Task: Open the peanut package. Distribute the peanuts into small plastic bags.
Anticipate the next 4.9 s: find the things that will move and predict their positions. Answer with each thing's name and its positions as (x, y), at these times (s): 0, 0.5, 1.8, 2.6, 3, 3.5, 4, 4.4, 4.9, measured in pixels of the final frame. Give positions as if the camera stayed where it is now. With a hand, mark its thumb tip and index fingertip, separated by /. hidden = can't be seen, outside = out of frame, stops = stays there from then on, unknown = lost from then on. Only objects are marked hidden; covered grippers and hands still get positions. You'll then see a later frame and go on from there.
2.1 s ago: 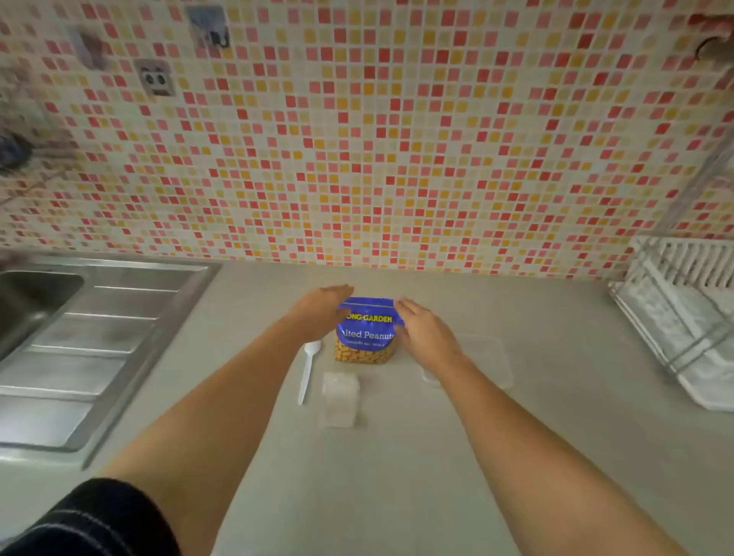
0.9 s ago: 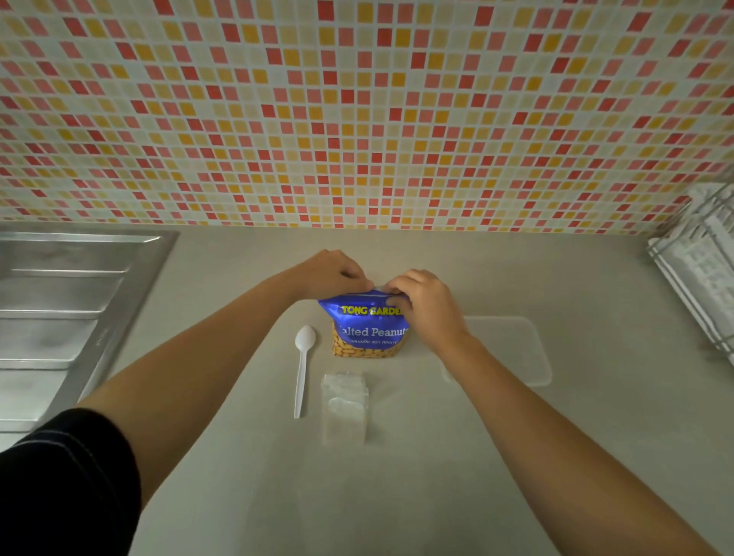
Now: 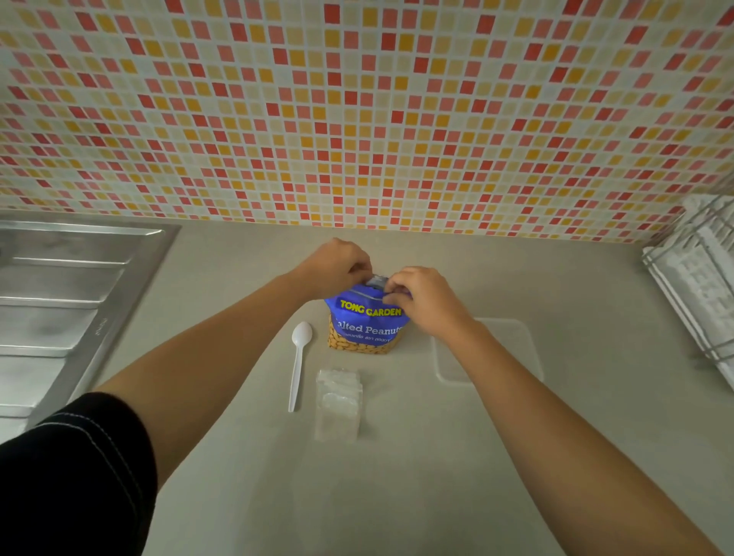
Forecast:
blue peanut package: (366, 318) (369, 318) (368, 319) (372, 322) (372, 323) (373, 333) stops
white plastic spoon: (297, 363) (297, 363) (299, 355) (356, 274) stops
small clear plastic bag: hidden hidden hidden hidden hidden hidden (340, 410) (371, 368) (382, 307)
left hand: (365, 271)/(364, 274) (374, 263)/(377, 257) (287, 392)/(286, 393) (356, 251)/(355, 258) (348, 248)/(321, 235) (330, 393)/(335, 380) (341, 389)/(339, 386) (344, 338)/(355, 344) (347, 301)/(359, 300)
right hand: (387, 299)/(386, 295) (385, 313)/(387, 314) (400, 308)/(404, 276) (398, 308)/(406, 274) (403, 298)/(408, 267) (380, 414)/(389, 389) (384, 411)/(392, 381) (374, 377)/(386, 357) (413, 312)/(430, 276)

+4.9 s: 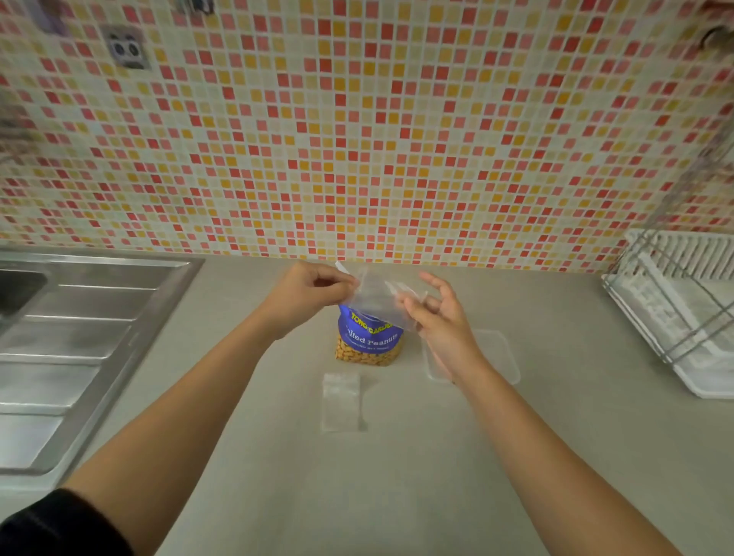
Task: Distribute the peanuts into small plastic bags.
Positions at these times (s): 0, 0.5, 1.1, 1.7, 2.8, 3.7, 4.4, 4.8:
white plastic spoon: (343, 271) (343, 271) (343, 271) hidden (374, 272) (360, 278) (357, 235) (380, 187)
small clear plastic bag: (378, 295) (379, 286) (384, 274) (395, 291) (415, 297) (414, 298) (398, 289) (391, 271)
left hand: (352, 288)/(361, 287) (350, 271)/(355, 272) (356, 259)/(364, 250) (378, 276)/(368, 249) (371, 268)/(362, 282) (337, 270)/(342, 279) (329, 222)/(334, 228) (381, 159)/(373, 177)
right hand: (402, 299)/(415, 274) (400, 286)/(415, 266) (410, 279)/(425, 252) (375, 309)/(397, 258) (394, 289)/(410, 272) (397, 295)/(411, 284) (376, 292)/(393, 269) (369, 266)/(385, 251)

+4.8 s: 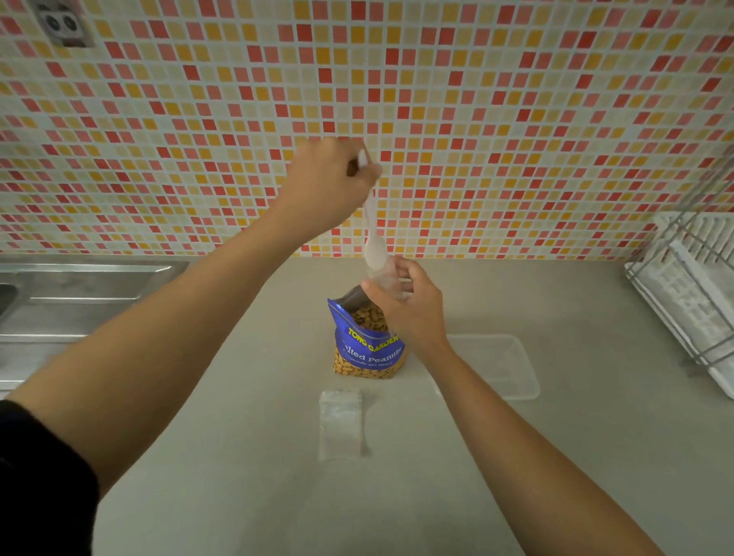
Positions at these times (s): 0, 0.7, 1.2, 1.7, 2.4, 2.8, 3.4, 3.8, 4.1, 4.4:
white plastic spoon: (372, 212) (363, 295) (359, 303) (342, 292) (365, 240) (360, 248) (350, 255) (350, 260) (347, 257) (338, 227)
small clear plastic bag: (392, 284) (417, 317) (420, 319) (425, 305) (390, 292) (385, 296) (390, 306) (389, 311) (389, 310) (398, 303)
left hand: (374, 154)/(366, 177) (359, 266)/(352, 276) (345, 280)/(349, 296) (317, 268)/(322, 277) (361, 198)/(354, 219) (357, 208)/(346, 227) (334, 217)/(335, 230) (331, 220)/(334, 234) (328, 217)/(332, 230) (313, 190)/(320, 202)
right hand: (366, 281)/(384, 260) (397, 308)/(412, 294) (398, 311)/(413, 296) (401, 307)/(420, 284) (367, 291)/(390, 266) (362, 292)/(383, 270) (369, 305)/(389, 274) (367, 307)/(385, 268) (369, 307)/(388, 266) (375, 294)/(406, 261)

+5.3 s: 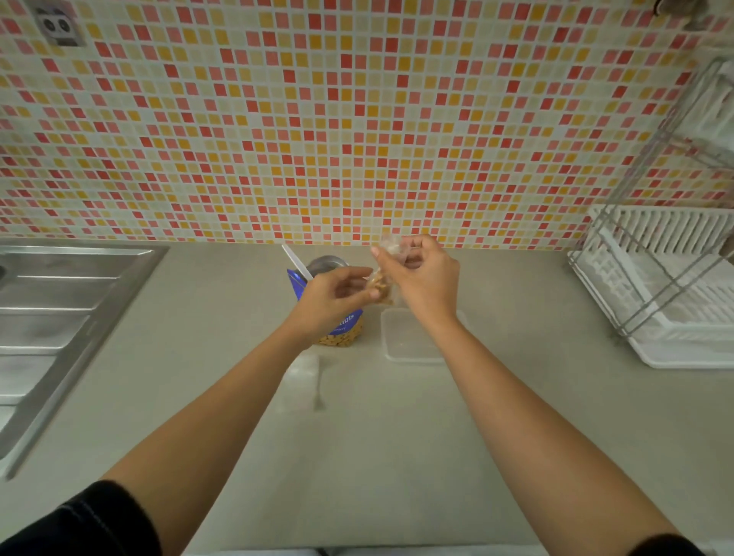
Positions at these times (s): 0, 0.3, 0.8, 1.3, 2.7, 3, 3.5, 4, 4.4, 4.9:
small clear plastic bag: (385, 273) (459, 298) (522, 401) (505, 411) (438, 396) (438, 396) (438, 396) (438, 396) hidden hidden
small clear plastic bag: hidden hidden hidden hidden (301, 376) (321, 324) (337, 277) (334, 269) (333, 259) (350, 255)
left hand: (379, 293)/(375, 276) (421, 305)/(425, 302) (470, 403)/(463, 393) (455, 408)/(447, 402) (306, 355)/(301, 355) (303, 301)/(309, 302) (303, 264)/(312, 257) (309, 248)/(299, 226) (315, 247)/(310, 221) (299, 244)/(290, 245)
right hand: (378, 246)/(401, 242) (441, 285)/(439, 281) (486, 392)/(485, 389) (481, 404)/(483, 400) (330, 401)/(346, 375) (330, 335)/(342, 324) (364, 277)/(375, 254) (355, 270)/(375, 232) (314, 275)/(335, 230) (328, 247)/(344, 228)

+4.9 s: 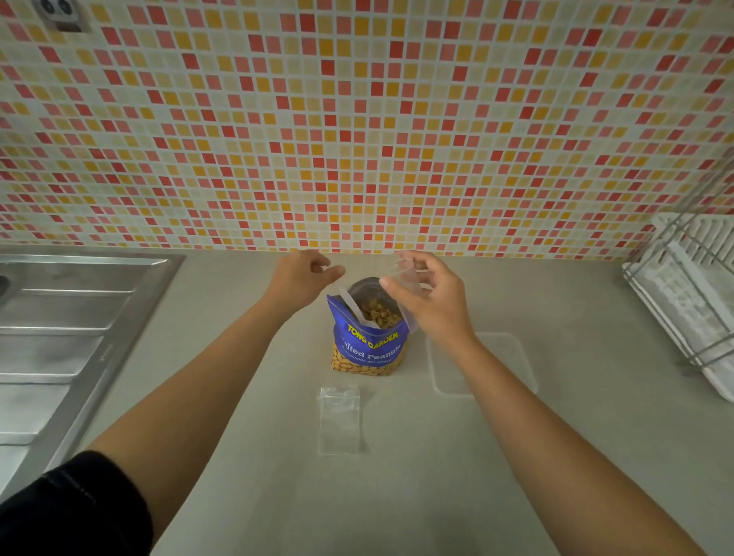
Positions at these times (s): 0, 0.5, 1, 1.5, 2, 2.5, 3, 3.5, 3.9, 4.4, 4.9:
white plastic spoon: (353, 306) (354, 293) (348, 306) (353, 306) (334, 274) (362, 242) (365, 298) (358, 302) (355, 300) (337, 278) (363, 240)
small clear plastic bag: (407, 287) (415, 308) (415, 324) (424, 307) (402, 302) (392, 287) (411, 304) (420, 304) (421, 303) (415, 304) (395, 292)
left hand: (341, 267)/(328, 266) (358, 261)/(353, 269) (333, 282)/(340, 300) (315, 278)/(324, 288) (297, 246)/(303, 253) (348, 200)/(347, 212) (365, 279)/(363, 285) (337, 274)/(346, 288) (320, 272)/(332, 283) (298, 251)/(307, 258) (353, 198)/(357, 214)
right hand: (382, 278)/(399, 253) (395, 301)/(407, 286) (395, 310)/(407, 302) (399, 301)/(414, 283) (384, 312)/(397, 280) (371, 291)/(388, 269) (390, 303)/(406, 285) (397, 301)/(411, 283) (401, 300)/(415, 282) (394, 311)/(412, 281) (372, 295)/(388, 274)

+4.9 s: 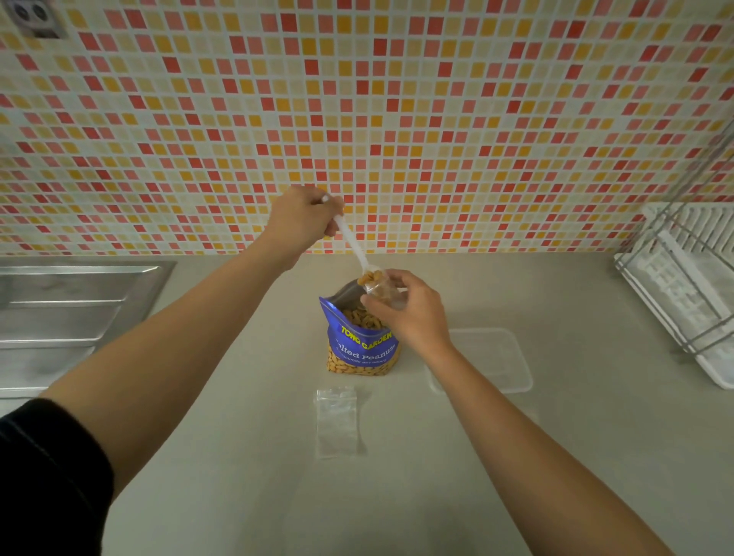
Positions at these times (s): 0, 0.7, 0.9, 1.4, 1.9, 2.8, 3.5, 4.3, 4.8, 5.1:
white plastic spoon: (352, 241) (339, 200) (336, 252) (340, 301) (340, 301) (340, 301) (340, 301) (340, 301) (340, 301) hidden
small clear plastic bag: (387, 291) (386, 296) (396, 306) (424, 299) (461, 338) (497, 456) (488, 458) stops
small clear plastic bag: hidden hidden hidden hidden hidden hidden hidden (340, 426) (367, 361) (374, 317)
left hand: (341, 198)/(346, 214) (320, 133)/(328, 150) (318, 208)/(324, 221) (350, 272)/(346, 251) (453, 356)/(458, 356) (487, 465)/(481, 444) (348, 432)/(348, 410) (335, 407)/(333, 403) (326, 339)/(341, 341) (339, 310)/(344, 305)
right hand: (364, 295)/(380, 273) (365, 292)/(385, 270) (377, 287)/(400, 277) (408, 277)/(435, 276) (481, 320)/(476, 315) (504, 441)/(503, 441) (400, 458)/(396, 433) (370, 463)/(387, 418) (374, 367)/(393, 347) (396, 321)/(417, 294)

